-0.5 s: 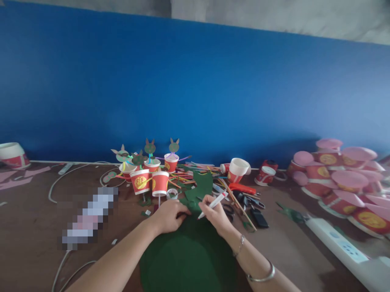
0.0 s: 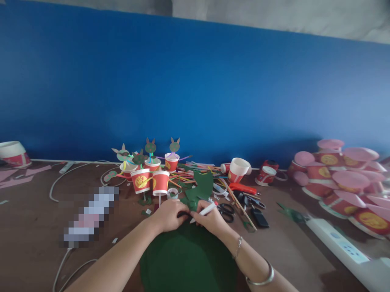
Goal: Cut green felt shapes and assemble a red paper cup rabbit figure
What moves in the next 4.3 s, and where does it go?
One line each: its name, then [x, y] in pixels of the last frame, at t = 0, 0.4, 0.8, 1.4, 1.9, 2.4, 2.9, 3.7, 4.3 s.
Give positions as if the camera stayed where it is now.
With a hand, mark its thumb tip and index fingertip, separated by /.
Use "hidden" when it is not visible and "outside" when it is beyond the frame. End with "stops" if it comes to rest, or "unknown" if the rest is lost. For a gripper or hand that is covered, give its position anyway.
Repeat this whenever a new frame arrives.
white marker with red ends: [205, 212] [205, 211] [205, 211] [212, 204] [208, 208] [205, 217] [209, 203] [205, 195] [201, 196]
red paper cup with orange straw arms: [160, 182] [160, 182] [160, 182] [160, 182] [160, 182] [160, 182] [160, 182] [161, 181] [171, 181]
red marker cap: hidden hidden hidden hidden [183, 203] [188, 199] [193, 194] [195, 188] [193, 189]
left hand: [187, 217]/[191, 218] [187, 217]/[191, 218] [186, 217]/[190, 217] [187, 218]/[192, 216] [181, 208]/[190, 191] [187, 220]/[197, 200] [176, 204]/[184, 186] [167, 190]/[166, 178] [172, 191]/[162, 173]
right hand: [192, 214]/[199, 216] [193, 213]/[200, 217] [193, 214]/[200, 218] [200, 200]/[206, 209] [201, 199]/[203, 207] [195, 206]/[201, 225] [203, 197]/[204, 212] [208, 198]/[205, 196] [210, 200]/[206, 196]

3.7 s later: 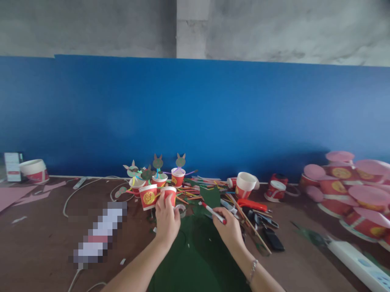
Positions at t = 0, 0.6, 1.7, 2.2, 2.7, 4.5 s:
white marker with red ends: [213, 213] [208, 213] [208, 233] stops
red paper cup with orange straw arms: [168, 197] [178, 197] [203, 221] [186, 200] [173, 194] hidden
red marker cap: [202, 204] [200, 206] hidden [194, 217] stops
left hand: [174, 207]/[173, 194] [179, 208]/[170, 189] [196, 236]/[197, 204] [187, 212]/[174, 189] [177, 205]/[159, 188] unknown
right hand: [216, 216]/[213, 213] [218, 218]/[213, 213] [219, 207]/[214, 208] [219, 208]/[216, 205] [206, 197]/[198, 186] [204, 230]/[196, 232]

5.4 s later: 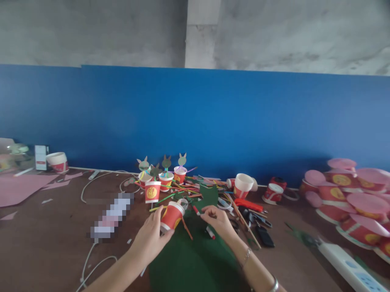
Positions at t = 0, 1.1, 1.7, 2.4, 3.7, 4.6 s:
small green felt rabbit head: [196, 217] [202, 213] [198, 207] [195, 212] hidden hidden
thin white tape roll: [224, 203] [224, 203] [224, 203] [225, 206] [211, 201] [206, 204]
left hand: [170, 229]/[166, 206] [202, 216]/[205, 216] [198, 210]/[197, 209] [200, 213]/[201, 214] [201, 218]/[207, 202] [199, 211]/[201, 215]
right hand: [203, 215]/[206, 221] [223, 210]/[219, 209] [230, 212]/[227, 204] [226, 208]/[223, 204] [208, 211]/[204, 213] [206, 214]/[204, 221]

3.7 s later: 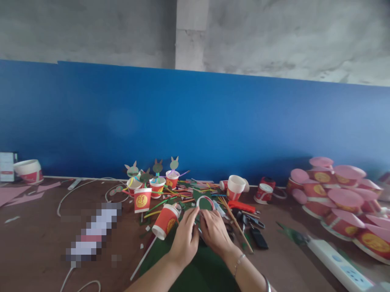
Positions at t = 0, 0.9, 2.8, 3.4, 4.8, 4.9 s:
red paper cup with orange straw arms: [165, 221] [165, 221] hidden [176, 233] [183, 232] [183, 232]
thin white tape roll: [205, 206] [200, 210] [217, 208] [217, 208] hidden hidden
left hand: [195, 226]/[201, 208] [193, 218]/[195, 222] [174, 189]/[176, 187] [186, 206]/[184, 209] [188, 209]/[188, 208] [188, 209]/[188, 208]
right hand: [203, 217]/[198, 219] [200, 221]/[199, 229] unknown

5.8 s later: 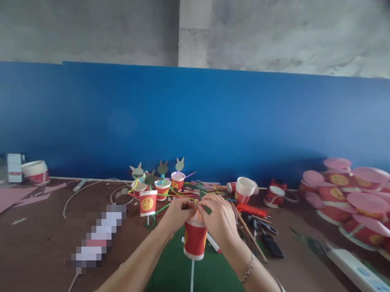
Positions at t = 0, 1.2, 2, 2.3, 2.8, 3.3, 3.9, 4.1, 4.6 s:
red paper cup with orange straw arms: [196, 238] [197, 249] [197, 247] [196, 243] [191, 232] [190, 234] hidden hidden hidden
left hand: [196, 212]/[197, 212] [202, 218]/[201, 214] [200, 219]/[201, 216] [201, 215]/[199, 213] [194, 205]/[195, 205] stops
right hand: [201, 205]/[198, 207] [204, 208]/[204, 213] [202, 208]/[206, 213] [200, 203]/[204, 210] [200, 202]/[200, 211] [200, 203]/[201, 212] [200, 206]/[195, 212] stops

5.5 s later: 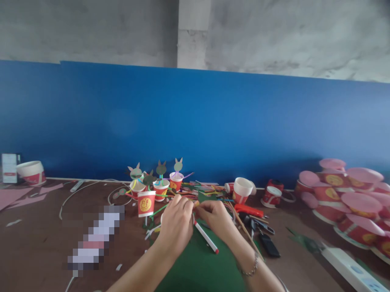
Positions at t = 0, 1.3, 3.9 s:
right hand: [196, 207]/[197, 219] [198, 207]/[195, 215] [186, 220]/[176, 197]

